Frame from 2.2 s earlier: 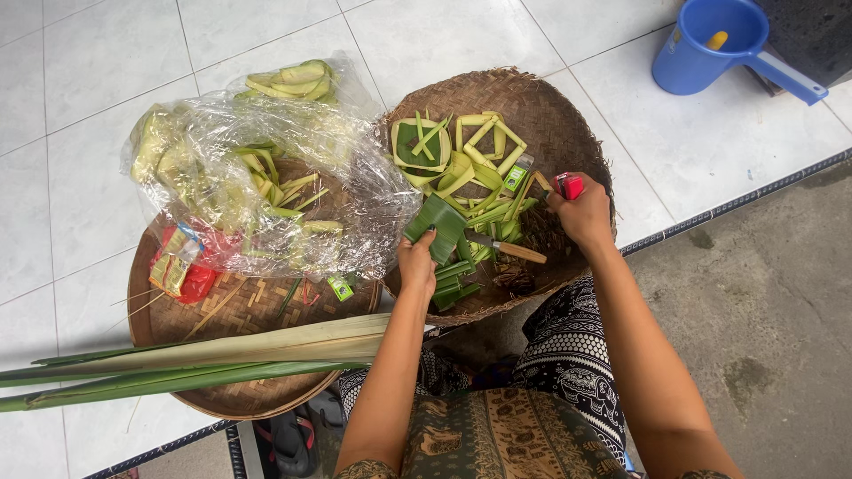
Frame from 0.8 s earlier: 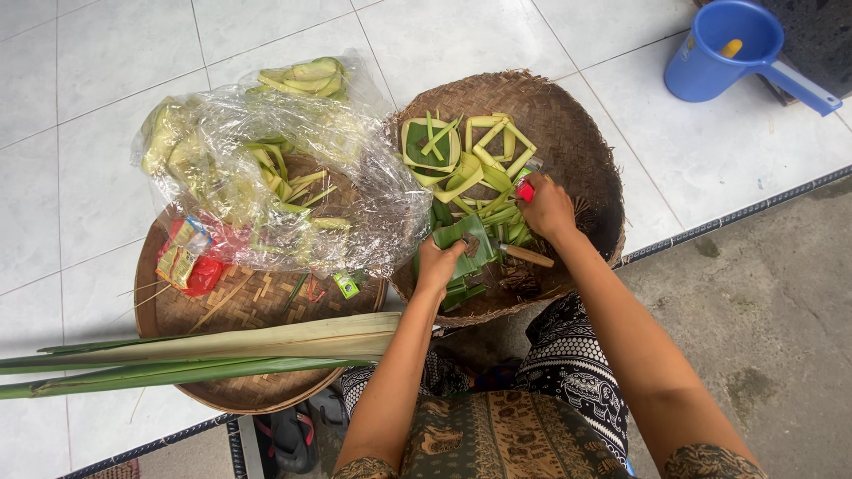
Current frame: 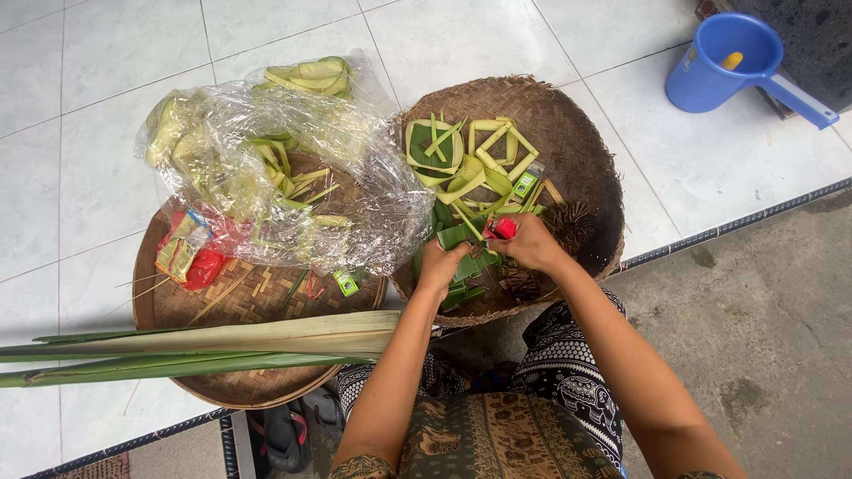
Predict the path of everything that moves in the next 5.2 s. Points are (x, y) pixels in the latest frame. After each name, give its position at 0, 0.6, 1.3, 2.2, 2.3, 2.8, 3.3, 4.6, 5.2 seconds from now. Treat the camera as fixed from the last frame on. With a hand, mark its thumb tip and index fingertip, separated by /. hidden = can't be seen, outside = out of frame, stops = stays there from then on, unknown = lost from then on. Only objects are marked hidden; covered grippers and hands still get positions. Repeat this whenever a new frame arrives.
red stapler: (502, 229) (495, 234) (498, 234) (513, 247) (523, 243) (518, 263) (518, 266) (614, 213) (565, 221)
green banana leaf square: (463, 249) (465, 248) (468, 253) (466, 249) (468, 246) (478, 251) (478, 246) (555, 197) (514, 226)
square palm leaf frame: (479, 189) (479, 189) (479, 189) (479, 189) (479, 189) (479, 189) (479, 189) (509, 221) (507, 229)
pair of thin palm leaf strips: (469, 222) (469, 227) (467, 228) (482, 228) (481, 230) (489, 240) (486, 237) (564, 195) (522, 220)
left hand: (470, 245)/(471, 237) (470, 244)/(471, 238) (474, 246)/(477, 242) (474, 245)/(476, 238) (470, 243)/(472, 235) (480, 252)/(484, 249) (477, 247)/(481, 242) (489, 254)/(491, 247) (489, 263)/(492, 254)
right hand: (490, 247)/(491, 237) (487, 248)/(492, 240) (490, 246)/(490, 236) (493, 235)/(492, 237) (511, 220)/(506, 230) (495, 258)/(493, 251) (493, 242)/(493, 249) (586, 206)/(604, 198) (541, 230)/(557, 212)

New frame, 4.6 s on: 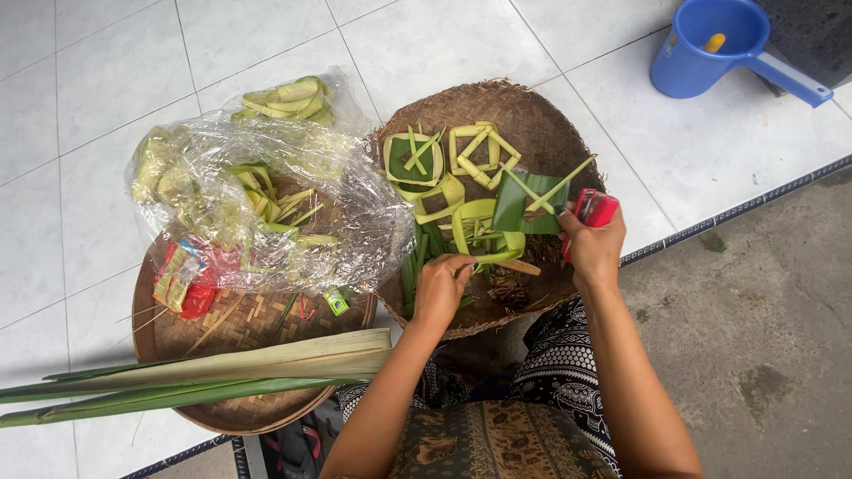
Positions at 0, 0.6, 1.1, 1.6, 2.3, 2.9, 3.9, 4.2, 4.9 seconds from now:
red stapler: (591, 216) (543, 227) (527, 233) (505, 244) (533, 238) (498, 246) (474, 255) (482, 248) (507, 225)
green banana leaf square: (531, 204) (493, 236) (487, 232) (468, 240) (473, 245) (468, 243) (467, 262) (473, 264) (422, 154)
square palm leaf frame: (487, 232) (484, 239) (483, 234) (469, 238) (473, 246) (468, 246) (471, 253) (475, 251) (422, 157)
pair of thin palm leaf strips: (541, 201) (501, 229) (499, 224) (478, 232) (481, 238) (473, 236) hidden hidden (429, 154)
left hand: (470, 266)/(472, 259) (470, 275)/(472, 266) (466, 266)/(466, 262) (450, 261)/(441, 247) (453, 252)/(456, 243) (447, 248)/(444, 233) (454, 257)/(456, 244) (458, 247)/(466, 235) (429, 232)/(431, 218)
right hand: (563, 210)/(579, 201) (520, 238)/(534, 218) (517, 237)/(522, 210) (500, 248)/(505, 218) (500, 241)/(513, 225) (485, 249)/(497, 255) (474, 266)/(468, 238) (486, 261)/(484, 232) (488, 240)/(495, 239)

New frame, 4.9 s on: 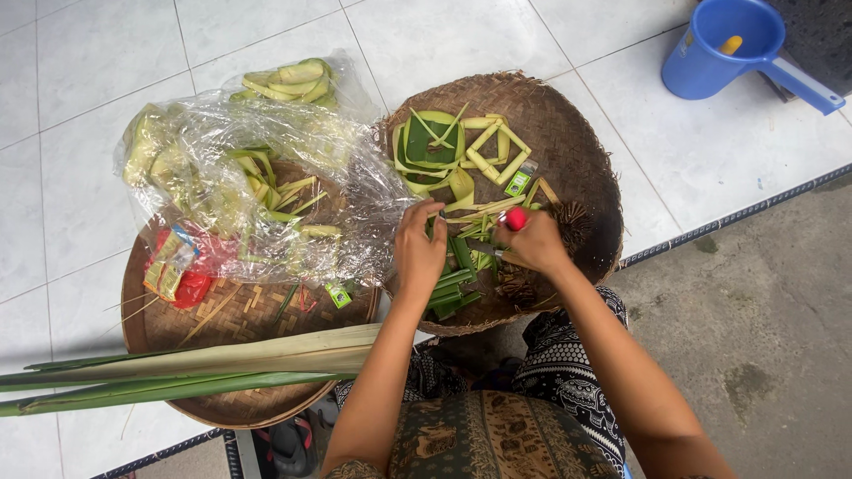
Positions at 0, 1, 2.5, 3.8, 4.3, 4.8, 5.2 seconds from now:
red stapler: (515, 218) (484, 234) (528, 247) (546, 216) (500, 237) (537, 184) (515, 195)
green banana leaf square: hidden (458, 255) (481, 268) (462, 264) (476, 267) (462, 263) (460, 265)
left hand: (438, 222)/(440, 207) (448, 263)/(454, 230) (477, 270)/(478, 262) (458, 265)/(461, 255) (462, 264)/(476, 257) (460, 264)/(460, 254) (458, 265)/(458, 255)
right hand: (496, 232)/(501, 231) (479, 253)/(480, 232) (503, 263)/(505, 245) (538, 235)/(538, 212) (489, 260)/(489, 238) (533, 199)/(538, 177) (513, 214)/(514, 189)

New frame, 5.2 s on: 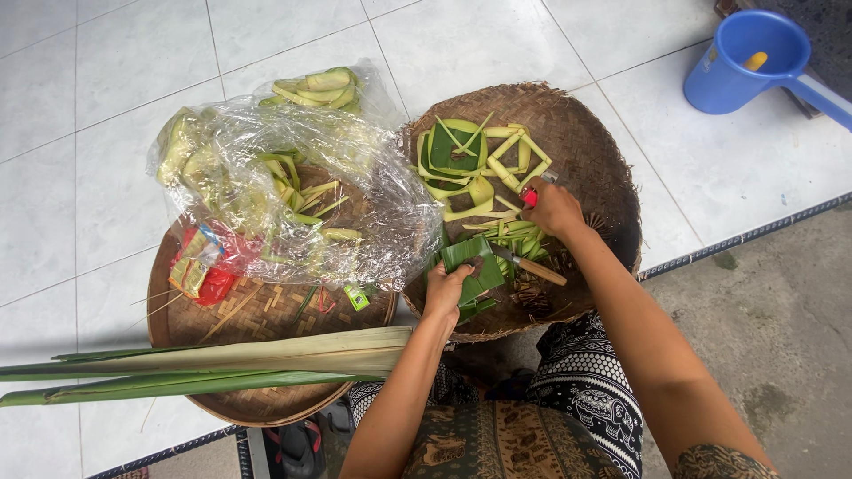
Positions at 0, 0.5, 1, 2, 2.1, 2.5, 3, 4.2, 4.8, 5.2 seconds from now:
red stapler: (530, 197) (498, 237) (522, 226) (537, 287) (538, 289) (506, 277) (533, 276) (652, 240) (651, 236) (589, 234)
green banana leaf square: (473, 266) (474, 263) (468, 261) (483, 270) (488, 273) (491, 277) (480, 268) (593, 224) (590, 219) (540, 241)
square palm leaf frame: (519, 160) (519, 160) (519, 160) (519, 160) (519, 160) (519, 160) (519, 160) (525, 155) (551, 201) (538, 242)
pair of thin palm leaf strips: (507, 205) (478, 247) (479, 246) (490, 262) (496, 265) (498, 267) (483, 261) (603, 223) (599, 215) (545, 234)
left hand: (471, 266)/(471, 256) (475, 260)/(480, 256) (463, 254)/(465, 253) (481, 271)/(485, 265) (486, 274)/(490, 271) (485, 274)/(490, 272) (474, 267)/(473, 259) (510, 190)/(515, 174) (523, 211)/(523, 204) (517, 246)/(523, 241)
right hand: (528, 216)/(529, 192) (490, 258)/(488, 233) (498, 238)/(506, 218) (508, 274)/(505, 267) (506, 282)/(501, 269) (498, 277)/(497, 271) (519, 247)/(515, 254) (623, 235)/(632, 232) (617, 228)/(626, 216) (565, 240)/(574, 228)

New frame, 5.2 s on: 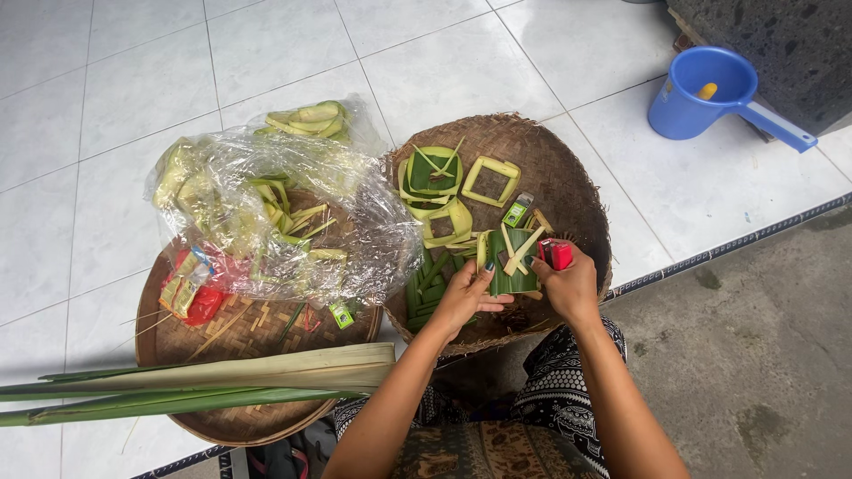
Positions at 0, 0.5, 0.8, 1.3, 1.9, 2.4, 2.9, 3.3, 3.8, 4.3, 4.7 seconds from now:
red stapler: (558, 254) (553, 265) (548, 268) (539, 264) (520, 271) (505, 276) (484, 282) (513, 251) (547, 214) (458, 267) (487, 259)
green banana leaf square: (513, 261) (501, 266) (502, 268) (490, 266) (475, 269) (484, 271) (477, 293) (483, 289) (439, 177) (428, 175) (428, 175)
green banana leaf square: hidden hidden hidden hidden hidden hidden hidden hidden hidden (440, 265) (460, 258)
square palm leaf frame: (503, 261) (497, 264) (499, 267) (488, 265) (474, 267) (484, 270) (477, 284) (483, 280) (435, 176) stops
pair of thin palm leaf strips: (516, 254) (510, 258) (510, 263) (499, 259) (482, 263) (491, 264) (476, 234) (463, 209) (447, 177) (434, 170) (434, 170)
left hand: (490, 266)/(497, 261) (486, 274)/(495, 271) (489, 286)/(497, 269) (468, 269)/(466, 266) (452, 270)/(447, 265) (461, 276)/(456, 271) (461, 278)/(458, 276) (471, 279)/(471, 271) (423, 196)/(403, 172) (441, 263)/(440, 252) (460, 275)/(456, 264)
right hand: (535, 260)/(543, 248) (531, 264)/(538, 253) (528, 268)/(538, 257) (512, 270)/(527, 256) (515, 266)/(515, 258) (498, 277)/(506, 275) (487, 288)/(473, 255) (501, 277)/(485, 259) (540, 216)/(538, 211) (464, 284)/(472, 264) (470, 275)/(477, 263)

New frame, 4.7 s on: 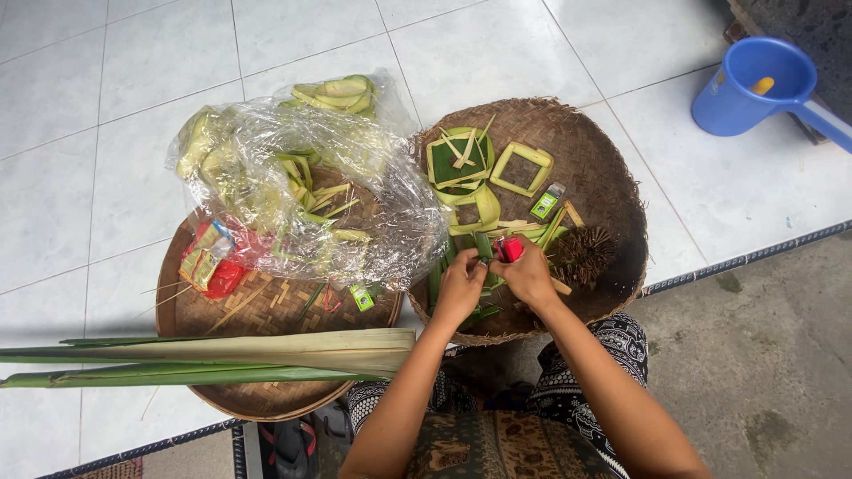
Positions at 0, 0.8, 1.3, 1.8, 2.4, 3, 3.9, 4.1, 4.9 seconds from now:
red stapler: (511, 249) (536, 264) (545, 258) (546, 224) (566, 197) (551, 236) (561, 236) (545, 241) (524, 219)
green banana leaf square: (483, 246) (490, 269) (491, 265) (467, 256) (469, 263) (469, 266) (472, 266) (479, 268) (472, 271)
left hand: (483, 264)/(478, 252) (487, 273)/(477, 269) (483, 267)/(487, 252) (461, 257)/(467, 241) (463, 263)/(470, 246) (463, 266)/(471, 249) (466, 267)/(473, 257) stops
right hand: (492, 265)/(501, 253) (507, 267)/(512, 264) (522, 254)/(517, 241) (543, 240)/(547, 227) (567, 211)/(571, 194) (566, 242)/(559, 225) (557, 251)/(551, 228) (520, 256)/(520, 242) (533, 235)/(529, 210)

